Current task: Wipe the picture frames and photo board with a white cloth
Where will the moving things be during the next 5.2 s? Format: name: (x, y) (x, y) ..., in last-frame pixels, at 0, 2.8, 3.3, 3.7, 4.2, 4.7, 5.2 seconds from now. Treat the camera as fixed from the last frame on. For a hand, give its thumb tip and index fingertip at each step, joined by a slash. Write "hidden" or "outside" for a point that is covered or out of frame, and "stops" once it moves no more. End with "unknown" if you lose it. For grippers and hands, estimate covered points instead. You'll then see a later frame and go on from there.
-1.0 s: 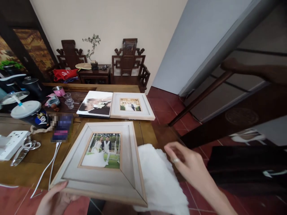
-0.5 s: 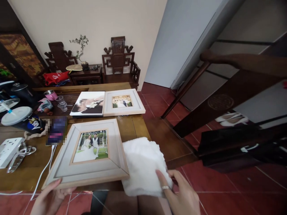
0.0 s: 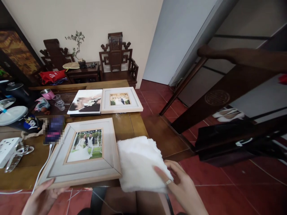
framed garden wedding photo: hidden (89, 147) (103, 147) (107, 147) (113, 143) stops
white cloth: (141, 164) (155, 159) (173, 147) (151, 131) (143, 135) (119, 108) (132, 118)
right hand: (157, 168)/(162, 174) (174, 147)/(174, 141) (186, 144)/(189, 142) (160, 136)/(166, 123) (149, 146)/(147, 141) (120, 123)/(109, 123) (131, 125)/(122, 125)

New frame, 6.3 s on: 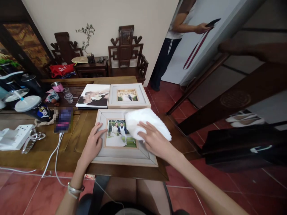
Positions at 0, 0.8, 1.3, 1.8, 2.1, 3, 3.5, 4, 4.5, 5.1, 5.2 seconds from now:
white cloth: (146, 124) (143, 154) (139, 116) (143, 142) (138, 114) (133, 112) (129, 142) (119, 123) (142, 143) (145, 147) (127, 146)
left hand: (98, 138)/(108, 131) (100, 135)/(107, 128) (100, 135)/(108, 125) (100, 134)/(108, 124) (101, 132)/(108, 123) (103, 131)/(109, 123) (103, 130)/(108, 122) (101, 129)/(101, 116) (101, 131)/(109, 123) stops
right hand: (148, 140)/(137, 136) (131, 168)/(129, 170) (138, 124)/(129, 122) (143, 162)/(129, 156) (137, 126)/(127, 122) (132, 125)/(121, 122) (128, 160)/(116, 156) (107, 136)/(105, 136) (134, 160)/(125, 158) (137, 166)/(128, 166) (122, 165)/(116, 164)

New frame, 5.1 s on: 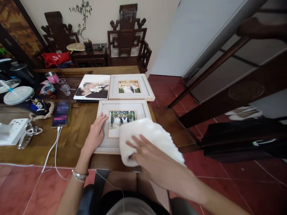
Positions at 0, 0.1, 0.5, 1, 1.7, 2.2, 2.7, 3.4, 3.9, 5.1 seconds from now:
white cloth: (149, 142) (129, 141) (171, 139) (120, 103) (160, 127) (160, 129) (143, 99) (141, 119) (143, 144) (122, 107)
left hand: (101, 127)/(109, 117) (102, 126)/(109, 117) (102, 127)/(110, 116) (101, 128)/(110, 118) (100, 127)/(110, 117) (101, 126)/(110, 116) (100, 126)/(109, 116) (104, 124)/(109, 116) (102, 124)/(108, 116) (103, 122)/(102, 109)
right hand: (141, 161)/(131, 161) (125, 161)/(118, 160) (169, 155)/(151, 154) (119, 112)/(113, 113) (161, 141)/(148, 140) (157, 146)/(145, 142) (146, 115)/(134, 112) (138, 132)/(127, 128) (140, 162)/(125, 154) (112, 121)/(109, 120)

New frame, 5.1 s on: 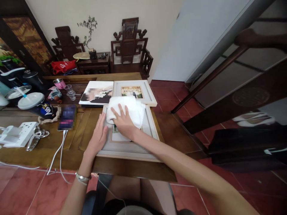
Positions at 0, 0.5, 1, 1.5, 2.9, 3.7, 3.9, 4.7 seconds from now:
white cloth: (126, 112) (141, 142) (129, 140) (165, 128) (156, 120) (149, 106) (146, 118) (137, 118)
left hand: (107, 126)/(106, 113) (107, 127)/(111, 120) (105, 128)/(111, 120) (105, 130)/(113, 122) (105, 130)/(113, 122) (106, 128)/(112, 120) stops
right hand: (116, 125)/(113, 124) (133, 163)/(126, 159) (124, 159)/(118, 158) (165, 142)/(155, 144) (157, 132)/(146, 130) (153, 124)/(139, 121) (140, 130)/(133, 128) (133, 133)/(125, 129)

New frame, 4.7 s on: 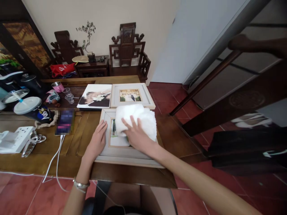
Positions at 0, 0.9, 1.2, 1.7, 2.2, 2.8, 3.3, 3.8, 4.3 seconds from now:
white cloth: (136, 121) (120, 136) (143, 153) (164, 156) (148, 152) (118, 112) (152, 115) (156, 112) (158, 134)
left hand: (105, 132)/(110, 124) (98, 132)/(99, 116) (108, 131)/(111, 123) (105, 133)/(111, 126) (109, 133)/(112, 126) stops
right hand: (131, 137)/(123, 133) (108, 155)/(106, 151) (129, 176)/(125, 171) (148, 171)/(143, 171) (147, 174)/(136, 171) (116, 121)/(111, 122) (157, 126)/(143, 127) (158, 123)/(145, 121) (162, 149)/(147, 145)

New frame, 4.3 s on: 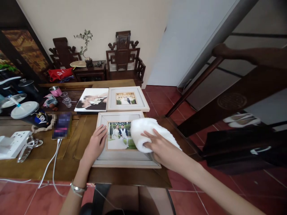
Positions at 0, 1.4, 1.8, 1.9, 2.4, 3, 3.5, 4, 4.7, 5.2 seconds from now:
white cloth: (152, 135) (148, 143) (142, 122) (144, 129) (141, 118) (142, 114) (149, 138) (151, 151) (156, 151) (143, 148)
right hand: (157, 149)/(142, 147) (154, 161)/(140, 157) (142, 135)/(132, 130) (145, 145)/(134, 141) (141, 130)/(129, 126) (141, 124)/(132, 124) (154, 153)/(140, 152) (152, 171)/(139, 171) (153, 169)/(143, 170) (139, 167)/(130, 168)

